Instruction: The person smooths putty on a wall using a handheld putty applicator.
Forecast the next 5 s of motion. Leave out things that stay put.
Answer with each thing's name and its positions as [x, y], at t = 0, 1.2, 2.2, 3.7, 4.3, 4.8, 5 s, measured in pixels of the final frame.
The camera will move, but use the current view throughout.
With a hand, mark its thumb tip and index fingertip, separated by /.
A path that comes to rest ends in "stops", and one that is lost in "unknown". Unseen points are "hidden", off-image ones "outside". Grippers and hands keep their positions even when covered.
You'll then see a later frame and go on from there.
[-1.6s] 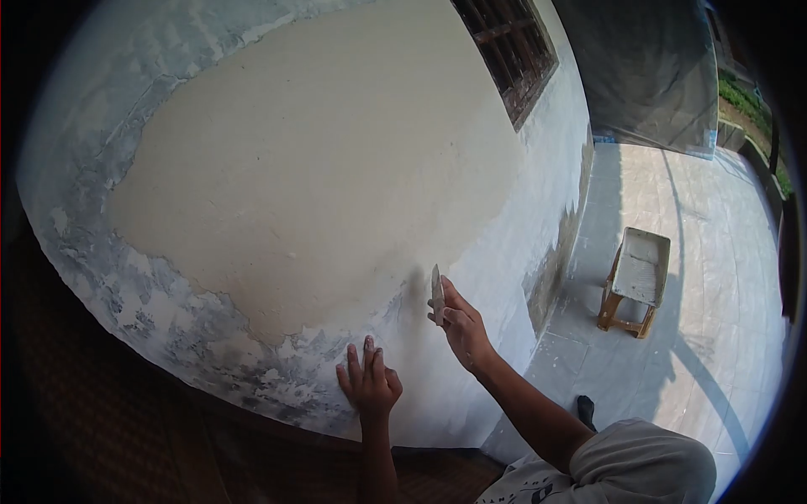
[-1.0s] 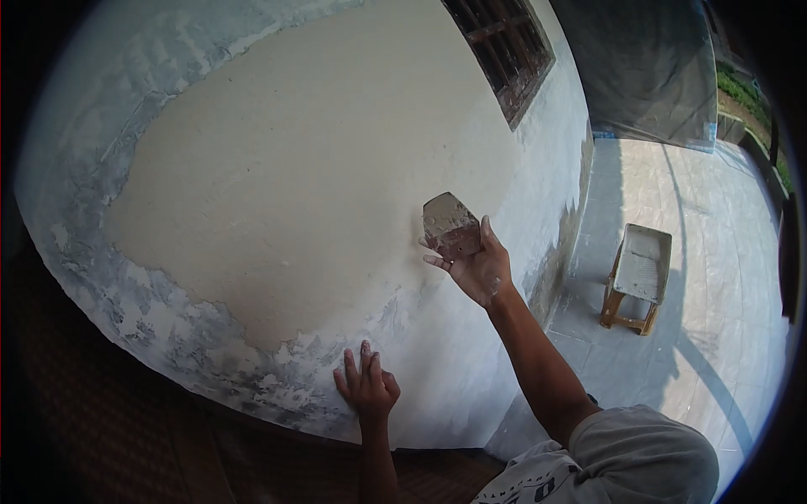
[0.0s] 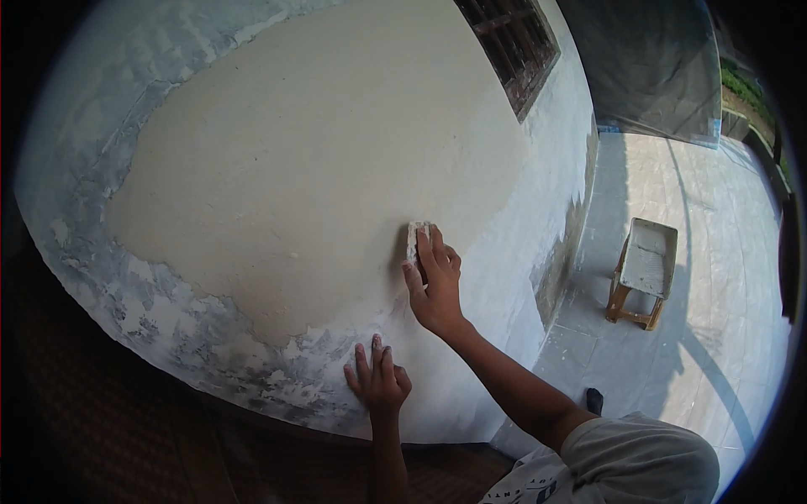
pink putty-covered applicator: [419, 247] [423, 255] [380, 318] [678, 295] [670, 291] [655, 296] [654, 299]
left hand: [389, 365]/[385, 352] [393, 365]/[389, 354] [404, 359]/[383, 342] [646, 320]/[639, 307] [640, 300]/[636, 306] [633, 297]/[637, 303] [634, 296]/[638, 301]
right hand: [405, 260]/[420, 224] [409, 275]/[420, 243] [367, 345]/[370, 306] [671, 300]/[676, 292] [663, 297]/[669, 289] [645, 301]/[653, 292] [645, 303]/[653, 295]

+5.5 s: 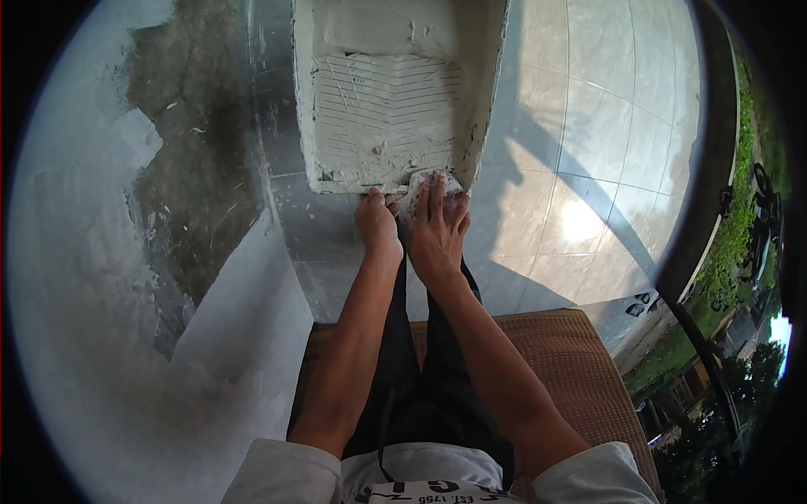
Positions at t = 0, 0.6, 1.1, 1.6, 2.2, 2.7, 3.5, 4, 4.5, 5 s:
pink putty-covered applicator: [434, 194] [436, 199] [442, 204] [459, 212] [478, 207] [454, 184] [392, 78] [377, 76] [376, 108] [378, 80]
left hand: [372, 188]/[389, 189] [370, 187]/[377, 181] [372, 188]/[378, 184] [372, 187]/[377, 181] [369, 185]/[380, 181] [369, 183]/[389, 184] [370, 172]/[380, 184] [359, 180]/[374, 187] [351, 188]/[368, 194] [349, 203]/[365, 207]
right hand: [412, 218]/[430, 186] [434, 225]/[429, 192] [454, 227]/[432, 205] [477, 229]/[450, 216] [490, 221]/[477, 207] [462, 196]/[447, 187] [376, 91]/[380, 76] [367, 95]/[369, 79] [366, 114]/[367, 106] [372, 99]/[369, 94]

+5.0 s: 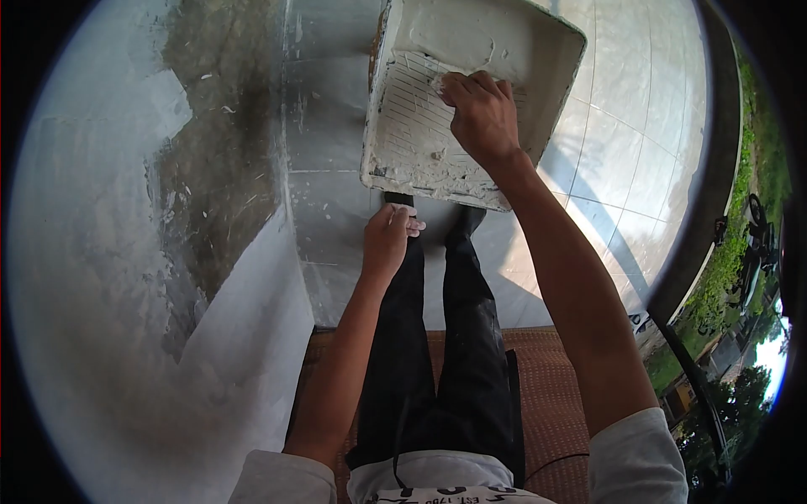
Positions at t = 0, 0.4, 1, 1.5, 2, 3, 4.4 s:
pink putty-covered applicator: [456, 91] [465, 96] [469, 113] [462, 89] [503, 175] outside hidden
left hand: [402, 207]/[415, 213] [397, 209]/[407, 214] [400, 213]/[412, 220] [408, 227]/[419, 233] [377, 278]/[390, 275] [318, 491]/[317, 481] outside
right hand: [448, 107]/[446, 102] [457, 112]/[454, 105] [462, 117]/[456, 112] [462, 106]/[453, 100] [512, 167]/[502, 158] outside unknown

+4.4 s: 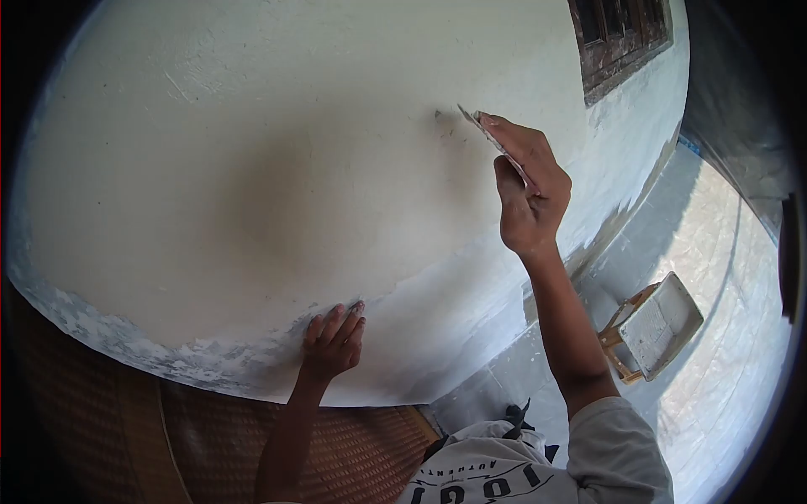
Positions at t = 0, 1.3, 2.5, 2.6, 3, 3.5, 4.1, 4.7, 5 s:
pink putty-covered applicator: [497, 144] [475, 194] [463, 179] [470, 122] [487, 120] [457, 125] [419, 237] [434, 202] [411, 260]
right hand: [497, 163]/[489, 123] [467, 205]/[452, 187] [464, 191]/[444, 163] [470, 155]/[453, 118] [482, 152]/[472, 111] [459, 164]/[450, 117] [424, 247]/[405, 216] [425, 235]/[419, 196] [410, 268]/[401, 238]

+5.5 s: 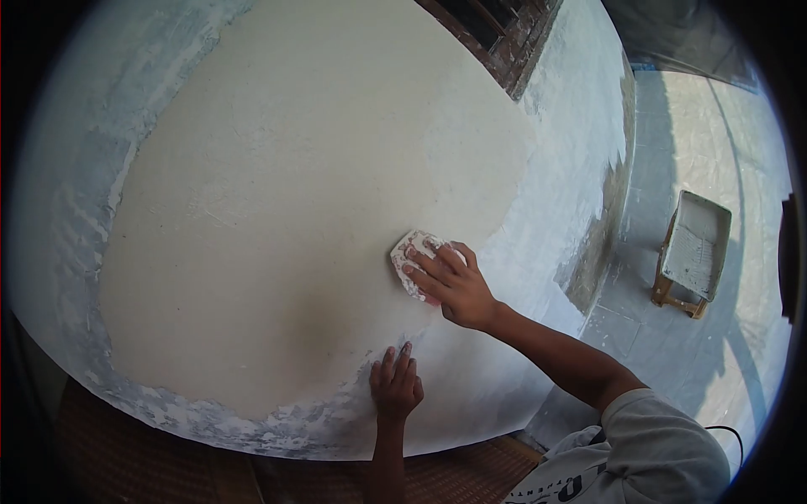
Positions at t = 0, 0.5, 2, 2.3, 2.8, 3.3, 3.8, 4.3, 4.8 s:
pink putty-covered applicator: [422, 265] [395, 216] [427, 143] [463, 283] [446, 299] [425, 257] [409, 171] [518, 320] [677, 268]
left hand: [411, 373]/[411, 363] [412, 374]/[411, 362] [412, 374]/[410, 362] [416, 378]/[413, 361] [424, 380]/[420, 362] [423, 387]/[419, 370] [421, 394]/[418, 379] [492, 385]/[489, 369] [638, 307]/[636, 287]
right hand: [424, 277]/[401, 255] [405, 244]/[380, 219] [436, 180]/[411, 148] [461, 301]/[441, 281] [445, 315]/[425, 297] [424, 281]/[405, 257] [419, 206]/[396, 172] [526, 334]/[509, 315] [676, 275]/[670, 261]

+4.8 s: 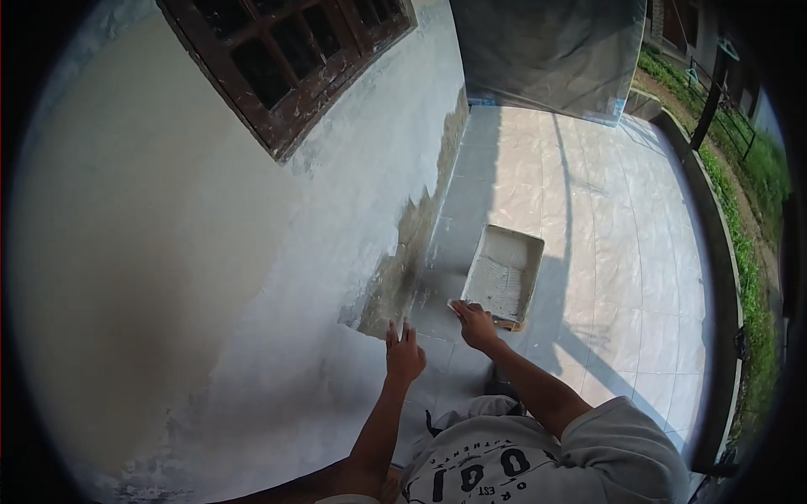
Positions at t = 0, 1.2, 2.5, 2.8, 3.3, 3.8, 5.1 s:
pink putty-covered applicator: [460, 309] [503, 271] [516, 279] [498, 287] [520, 285] [494, 281] [250, 229]
left hand: [417, 348]/[413, 330] [478, 302]/[482, 293] [470, 311]/[476, 300] [467, 307]/[473, 296] [467, 313]/[473, 301] [455, 308]/[459, 295] [243, 332]/[239, 309]
right hand: [458, 316]/[452, 303] [502, 277]/[500, 267] [506, 290]/[510, 281] [496, 296]/[499, 289] [509, 294]/[515, 286] [494, 281]/[494, 277] [259, 234]/[246, 226]

